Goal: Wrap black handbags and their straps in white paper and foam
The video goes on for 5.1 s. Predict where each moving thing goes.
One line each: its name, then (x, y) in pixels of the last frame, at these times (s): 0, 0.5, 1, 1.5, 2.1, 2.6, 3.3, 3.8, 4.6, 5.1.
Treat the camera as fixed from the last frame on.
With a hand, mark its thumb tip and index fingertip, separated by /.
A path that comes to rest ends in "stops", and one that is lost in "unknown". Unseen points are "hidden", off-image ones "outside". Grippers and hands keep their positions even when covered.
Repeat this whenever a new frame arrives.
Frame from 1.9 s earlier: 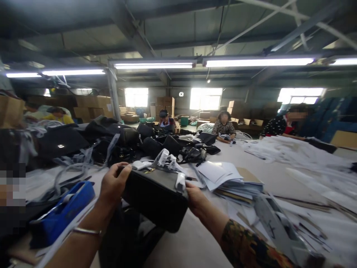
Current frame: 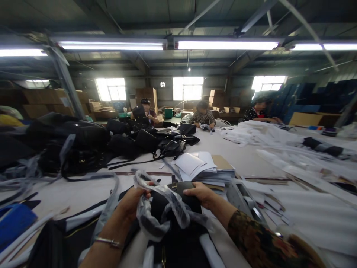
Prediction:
black handbag with wrapped straps: (178, 232) (184, 259) outside hidden hidden hidden hidden outside outside hidden
left hand: (152, 186)/(153, 186) (148, 171)/(148, 176) outside unknown
right hand: (183, 193)/(183, 190) (181, 184)/(184, 172) (178, 175)/(171, 189) outside/(165, 191) (188, 262)/outside (171, 258)/(172, 234) outside/(152, 255) (183, 161)/(178, 163) (159, 231)/(159, 237) outside

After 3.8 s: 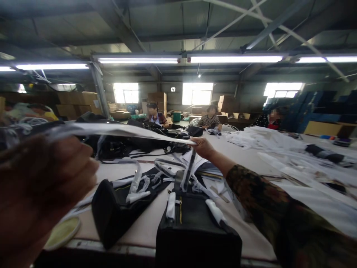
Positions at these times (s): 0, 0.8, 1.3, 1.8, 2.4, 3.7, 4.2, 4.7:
black handbag with wrapped straps: (195, 227) (189, 222) (188, 237) (188, 235) (182, 232) (179, 245) (197, 208) (190, 229)
right hand: (191, 145)/(188, 146) (178, 174)/(177, 182) (171, 198)/(173, 205) (170, 188)/(163, 189) (167, 208)/(171, 210) (174, 218)/(171, 222) (168, 215)/(175, 223) (173, 219)/(176, 225)

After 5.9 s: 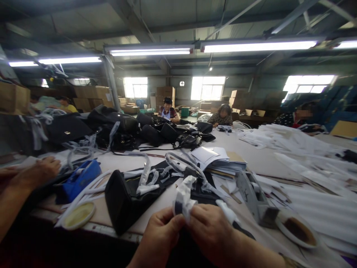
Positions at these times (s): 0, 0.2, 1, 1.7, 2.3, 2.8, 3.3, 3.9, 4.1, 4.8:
black handbag with wrapped straps: (192, 234) (193, 233) (196, 227) (193, 212) (192, 196) (195, 198) (196, 203) (199, 209) (199, 211) (205, 219)
left hand: (185, 217)/(189, 219) (188, 218)/(189, 219) (191, 211)/(195, 217) (196, 184)/(190, 197) (190, 181)/(182, 194) (189, 184)/(190, 191) (190, 183)/(185, 192) (183, 189)/(178, 194) (185, 198)/(179, 202) (194, 205)/(193, 216)
right hand: (189, 227)/(187, 233) (187, 224)/(190, 232) (188, 227)/(191, 228) (194, 204)/(191, 201) (187, 187)/(191, 193) (190, 177)/(194, 189) (188, 191)/(191, 196) (190, 184)/(193, 187) (191, 182)/(196, 185) (189, 201)/(196, 211)

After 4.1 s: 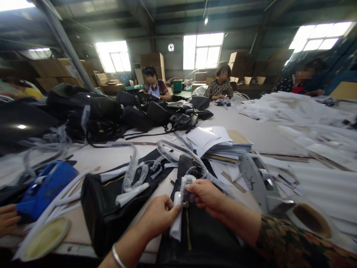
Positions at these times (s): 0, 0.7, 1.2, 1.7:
black handbag with wrapped straps: (198, 227) (209, 256) (214, 250) (210, 238)
left hand: (179, 208)/(172, 213) (191, 239)/(191, 247) (200, 266)/(201, 254) (203, 263)/(203, 266)
right hand: (186, 188)/(193, 189) (184, 230)/(194, 238) outside outside

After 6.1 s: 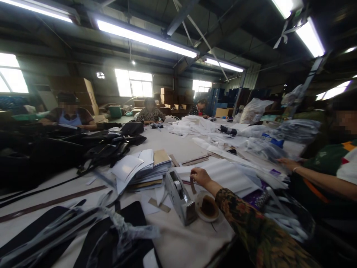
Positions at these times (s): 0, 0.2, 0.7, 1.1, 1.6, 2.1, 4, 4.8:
strip of brown tape: (192, 184) (192, 184) (171, 213) (158, 234) (176, 240) hidden hidden outside
right hand: (189, 175)/(190, 174) (192, 172)/(194, 174) (185, 216)/(186, 218) (172, 241)/(174, 249) (183, 239)/(188, 248) unknown

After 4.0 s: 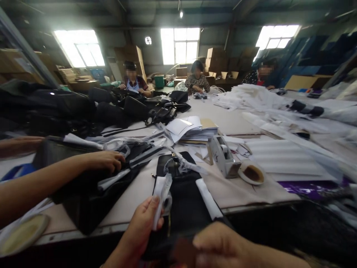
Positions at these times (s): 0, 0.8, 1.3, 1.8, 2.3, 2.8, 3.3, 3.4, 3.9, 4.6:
black handbag with wrapped straps: (183, 203) (178, 204) (176, 197) (171, 208) (168, 208) (172, 215) (171, 218) (170, 217) (172, 212) (171, 227)
strip of brown tape: (183, 252) (173, 206) (170, 214) (165, 224) (164, 221) (168, 218) (167, 215) (167, 215) (159, 214) (145, 213)
left hand: (160, 195)/(162, 207) (161, 197)/(160, 194) (161, 203)/(160, 193) (158, 218)/(158, 199) (156, 217)/(157, 211) (156, 212)/(160, 215) (156, 211)/(164, 214) (156, 210)/(163, 214) (157, 213)/(162, 219) (161, 215)/(162, 221)
right hand: (185, 237)/(192, 253) (179, 210)/(180, 216) (166, 205)/(162, 211) (158, 212)/(159, 209) (158, 210)/(157, 211) (167, 217)/(171, 223) (167, 210)/(169, 218) (167, 211)/(171, 218) (161, 214)/(168, 219) (160, 217)/(160, 222)

